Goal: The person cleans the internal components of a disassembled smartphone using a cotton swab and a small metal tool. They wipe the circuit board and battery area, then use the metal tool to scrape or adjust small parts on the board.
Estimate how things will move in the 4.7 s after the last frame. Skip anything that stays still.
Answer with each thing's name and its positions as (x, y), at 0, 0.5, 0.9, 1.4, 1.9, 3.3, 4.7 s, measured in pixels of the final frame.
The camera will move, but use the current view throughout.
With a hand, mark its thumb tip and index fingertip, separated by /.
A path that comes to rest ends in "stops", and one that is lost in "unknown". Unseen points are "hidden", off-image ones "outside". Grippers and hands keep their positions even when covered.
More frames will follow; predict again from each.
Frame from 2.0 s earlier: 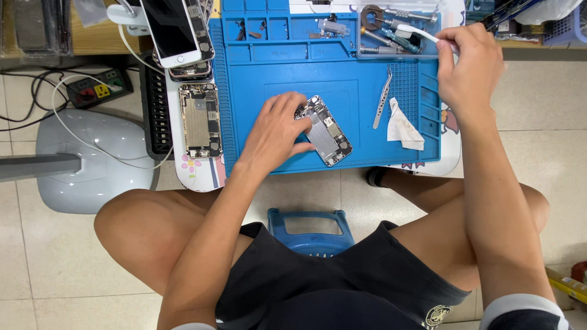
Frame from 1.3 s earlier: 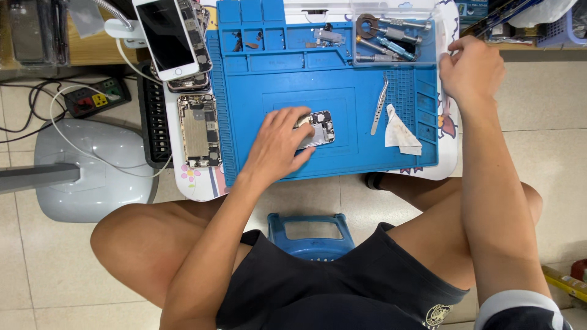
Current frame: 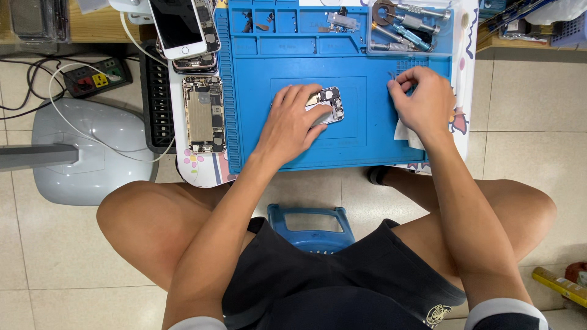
curved metal tweezers: (402, 92) (373, 137) (367, 126) (367, 117) (363, 126) stops
left hand: (323, 126)/(328, 111) (323, 123)/(332, 105) (323, 124)/(335, 99) (324, 122)/(330, 109) stops
right hand: (392, 82)/(398, 84) (358, 130)/(355, 127) (357, 116)/(352, 114) (358, 109)/(355, 106) (352, 116)/(348, 114) stops

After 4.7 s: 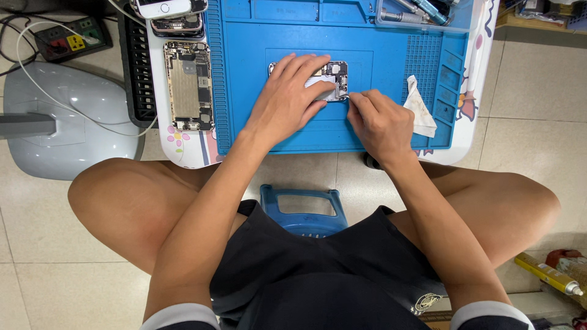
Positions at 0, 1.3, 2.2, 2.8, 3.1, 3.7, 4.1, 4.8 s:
opened silver smartphone chassis: (308, 82) (309, 81) (308, 81) (308, 81) (309, 82) (309, 82) (308, 82) (312, 110)
curved metal tweezers: (365, 110) (365, 110) (364, 112) (365, 112) (365, 112) (365, 111) (385, 98) (369, 109)
left hand: (325, 100)/(332, 86) (325, 100)/(332, 86) (325, 100)/(332, 86) (325, 101)/(332, 85) (325, 100)/(332, 86) (325, 101)/(333, 85) (325, 102)/(331, 77) (329, 107)/(322, 79)
right hand: (356, 95)/(353, 96) (355, 95)/(353, 97) (353, 95)/(352, 96) (352, 96)/(351, 96) (352, 96)/(351, 96) (353, 96)/(353, 96) (369, 87)/(366, 85) (351, 97)/(349, 91)

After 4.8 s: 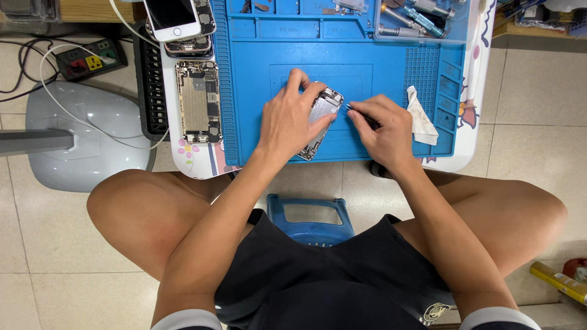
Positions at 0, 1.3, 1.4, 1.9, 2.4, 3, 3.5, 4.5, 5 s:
left hand: (331, 118)/(323, 91) (330, 107)/(324, 92) stops

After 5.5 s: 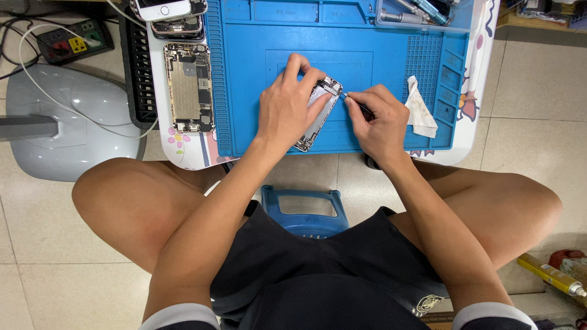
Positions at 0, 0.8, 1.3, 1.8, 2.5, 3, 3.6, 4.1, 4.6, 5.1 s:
curved metal tweezers: (365, 109) (366, 109) (366, 107) (380, 98) (366, 109) stops
left hand: (330, 93)/(320, 81) (330, 93)/(319, 82) (334, 96)/(330, 88) (319, 72)/(314, 75) (327, 86)/(316, 86) (328, 92)/(320, 79) stops
right hand: (348, 96)/(347, 95) (350, 97)/(349, 93) (349, 98)/(346, 96) (361, 90)/(360, 87) (351, 96)/(349, 95) stops

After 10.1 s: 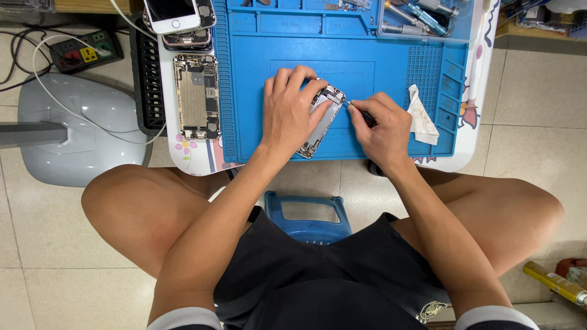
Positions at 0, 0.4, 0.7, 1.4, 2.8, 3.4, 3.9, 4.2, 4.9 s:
opened silver smartphone chassis: (315, 118) (315, 119) (314, 118) (314, 118) (319, 117) (326, 100) (321, 107) (322, 113) (323, 104)
curved metal tweezers: (368, 116) (368, 117) (367, 117) (367, 116) (426, 97) (478, 120) (487, 99) (466, 97) (445, 88)
left hand: (330, 102)/(324, 88) (330, 102)/(324, 88) (330, 102)/(324, 88) (329, 102)/(323, 88) (347, 96)/(324, 107) (347, 107)/(350, 89) (340, 115)/(346, 99) (340, 121)/(347, 103) (341, 116)/(346, 101)
right hand: (352, 103)/(352, 103) (352, 103)/(351, 103) (352, 103)/(351, 103) (352, 103)/(351, 103) (413, 84)/(413, 77) (463, 108)/(458, 106) (491, 94)/(481, 79) (464, 92)/(464, 75) (445, 82)/(442, 70)

